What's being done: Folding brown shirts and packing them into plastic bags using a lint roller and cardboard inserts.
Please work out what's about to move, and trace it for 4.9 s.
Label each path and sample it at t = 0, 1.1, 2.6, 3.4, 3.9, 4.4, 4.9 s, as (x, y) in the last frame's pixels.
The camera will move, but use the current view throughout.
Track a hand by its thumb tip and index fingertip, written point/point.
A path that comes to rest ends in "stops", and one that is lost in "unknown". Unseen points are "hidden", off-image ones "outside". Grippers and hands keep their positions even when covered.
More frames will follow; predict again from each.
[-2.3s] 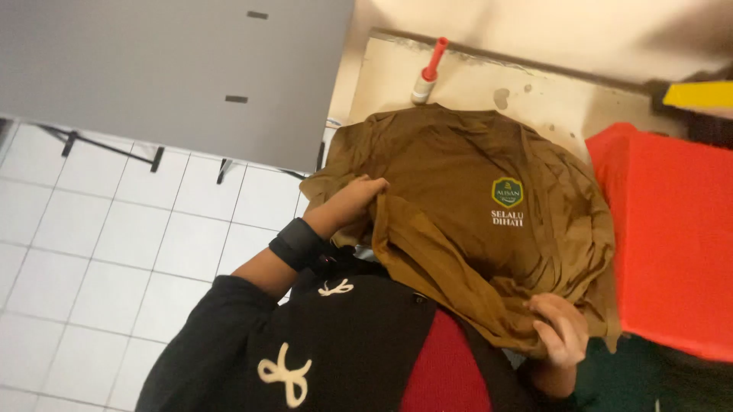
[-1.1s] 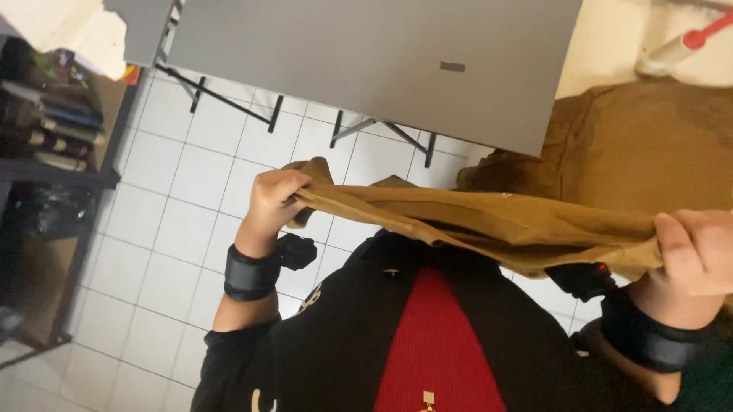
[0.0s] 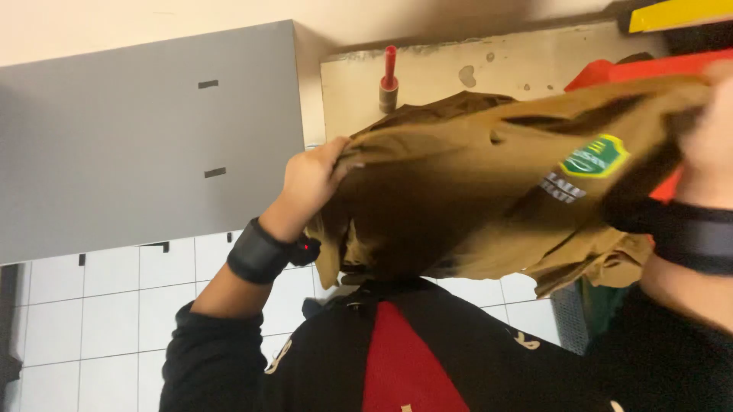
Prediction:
brown long-sleeve shirt: (493, 189) (395, 248) (250, 67) (284, 117) (297, 127) (287, 124) (297, 112)
left hand: (354, 169)/(351, 147) (181, 252)/(181, 250) outside (204, 202)/(216, 173) (218, 196)/(221, 181) (16, 164)/outside (215, 192)/(202, 155)

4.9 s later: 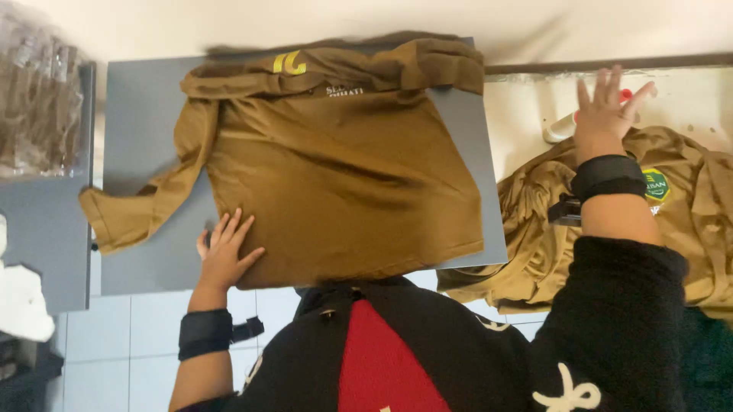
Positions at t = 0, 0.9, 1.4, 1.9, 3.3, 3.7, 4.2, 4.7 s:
lint roller with red handle: (573, 122) (455, 200) (287, 250) (393, 242) (344, 242) (345, 244) (235, 267) (419, 232)
left hand: (261, 250)/(249, 216) (240, 248)/(232, 214) (241, 269)/(229, 220) (237, 270)/(219, 214) (233, 258)/(217, 218) (233, 262)/(219, 229) (227, 263)/(206, 216) (231, 255)/(213, 216)
right hand: (590, 121)/(584, 80) (475, 222)/(481, 218) (338, 267)/(341, 251) (416, 259)/(424, 247) (384, 258)/(398, 242) (381, 259)/(387, 254) (303, 274)/(295, 257) (434, 238)/(440, 230)

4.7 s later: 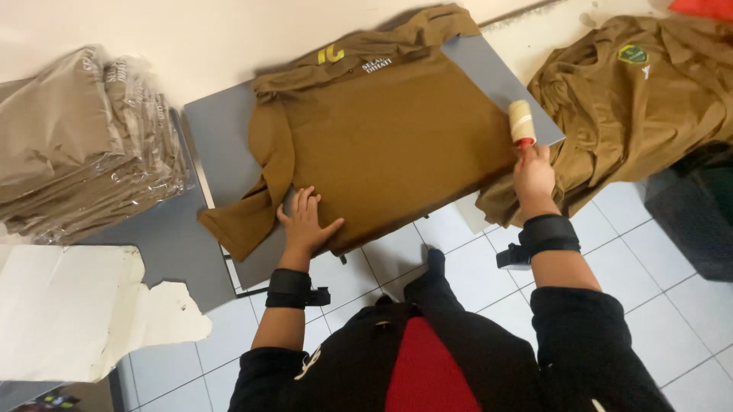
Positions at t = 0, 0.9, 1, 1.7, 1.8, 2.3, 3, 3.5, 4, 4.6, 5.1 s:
lint roller with red handle: (523, 130) (505, 134) (489, 133) (402, 160) (446, 138) (471, 140) (466, 135) (463, 141) (396, 171) (361, 195) (461, 129)
left hand: (342, 226)/(317, 197) (339, 227)/(309, 193) (341, 228)/(310, 193) (341, 228)/(310, 194) (340, 227)/(309, 195) (330, 218)/(308, 197) (326, 215)/(315, 205) (339, 227)/(317, 199) (350, 236)/(309, 195) stops
right hand: (516, 160)/(519, 152) (503, 163)/(505, 153) (490, 166)/(492, 155) (423, 191)/(417, 177) (456, 171)/(454, 153) (474, 172)/(474, 160) (472, 168)/(470, 152) (474, 174)/(471, 160) (421, 202)/(413, 187) (394, 220)/(384, 208) (466, 162)/(466, 145)

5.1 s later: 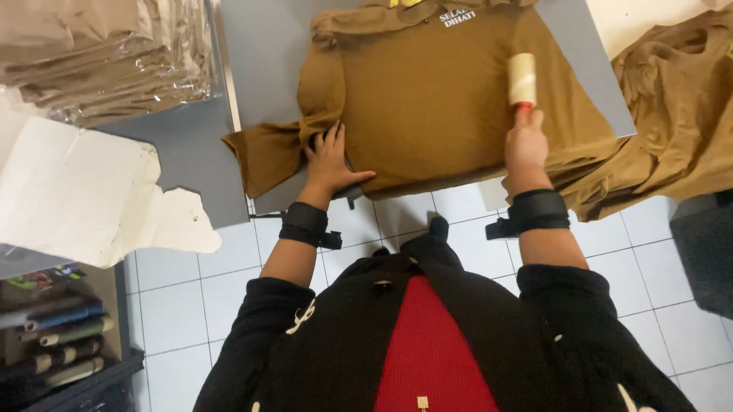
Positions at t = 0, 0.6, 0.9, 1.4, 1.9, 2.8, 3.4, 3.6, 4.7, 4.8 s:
brown long-sleeve shirt: (447, 86) (447, 86) (447, 86) (447, 86) (446, 77) (440, 54) (459, 56) stops
lint roller with red handle: (522, 88) (379, 155) (466, 87) (555, 59) (494, 78) (461, 30) (542, 104) (625, 109) (612, 108) (621, 109)
left hand: (372, 178)/(338, 126) (368, 182)/(334, 129) (368, 183)/(334, 128) (359, 164)/(357, 142) (374, 150)/(367, 124) (376, 110)/(352, 73) (404, 169)/(386, 124) (400, 174)/(383, 128) stops
right hand: (516, 128)/(523, 108) (413, 180)/(406, 168) (478, 126)/(477, 112) (548, 99)/(555, 85) (507, 111)/(511, 95) (485, 64)/(485, 51) (549, 147)/(559, 129) (610, 146)/(626, 137) (599, 144)/(606, 133) (602, 142)/(614, 132)

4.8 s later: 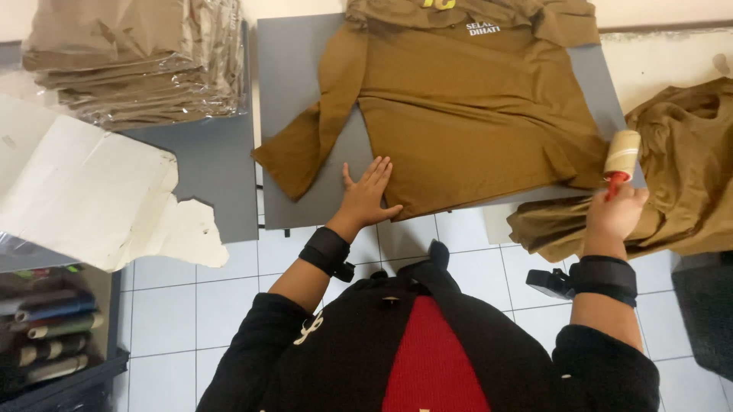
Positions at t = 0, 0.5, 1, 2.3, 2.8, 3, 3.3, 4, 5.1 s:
brown long-sleeve shirt: (470, 101) (479, 104) (465, 148) (473, 133) (473, 133) (473, 133) (470, 131) (485, 109) (495, 150)
lint roller with red handle: (621, 162) (612, 153) (652, 187) (515, 133) (570, 86) (551, 49) (534, 35) outside (593, 134)
left hand: (399, 209)/(387, 165) (390, 207)/(393, 201) (384, 250)/(380, 243) (385, 191)/(368, 154) (379, 167)/(371, 138) (378, 106)/(380, 74) (370, 81)/(363, 61) (374, 70)/(376, 57) (417, 206)/(397, 159)
right hand: (601, 192)/(613, 184) (587, 183)/(612, 173) (621, 215)/(644, 207) (529, 169)/(529, 164) (591, 117)/(604, 109) (569, 82)/(579, 66) (565, 59)/(575, 41) (709, 21)/(714, 13) (597, 172)/(600, 163)

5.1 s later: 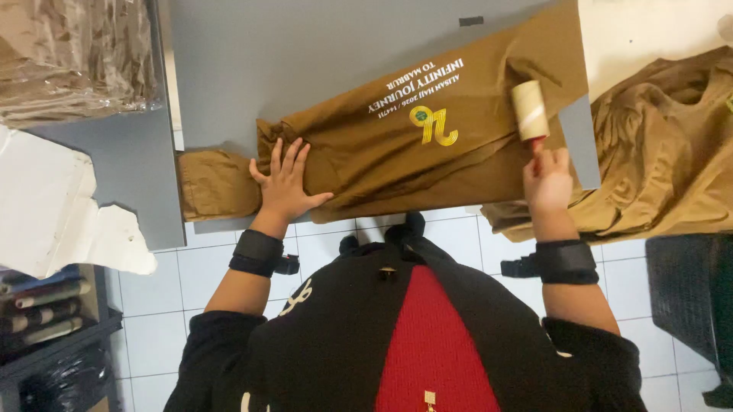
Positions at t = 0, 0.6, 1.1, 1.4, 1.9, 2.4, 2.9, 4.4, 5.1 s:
brown long-sleeve shirt: (429, 143) (429, 143) (429, 143) (429, 143) (429, 143) (429, 143) (429, 143) hidden (565, 120)
lint roller with red handle: (531, 119) (433, 155) (378, 137) (468, 94) (472, 123) (659, 12) (659, 31) hidden hidden
left hand: (331, 198)/(306, 147) (342, 191)/(312, 138) (340, 192)/(312, 138) (342, 191)/(314, 137) (338, 181)/(316, 128) (329, 160)/(314, 116) (326, 157)/(313, 113) unknown
right hand: (529, 163)/(532, 155) (449, 194)/(446, 179) (407, 174)/(402, 157) (473, 138)/(472, 123) (511, 148)/(505, 136) (670, 28)/(675, 24) outside unknown

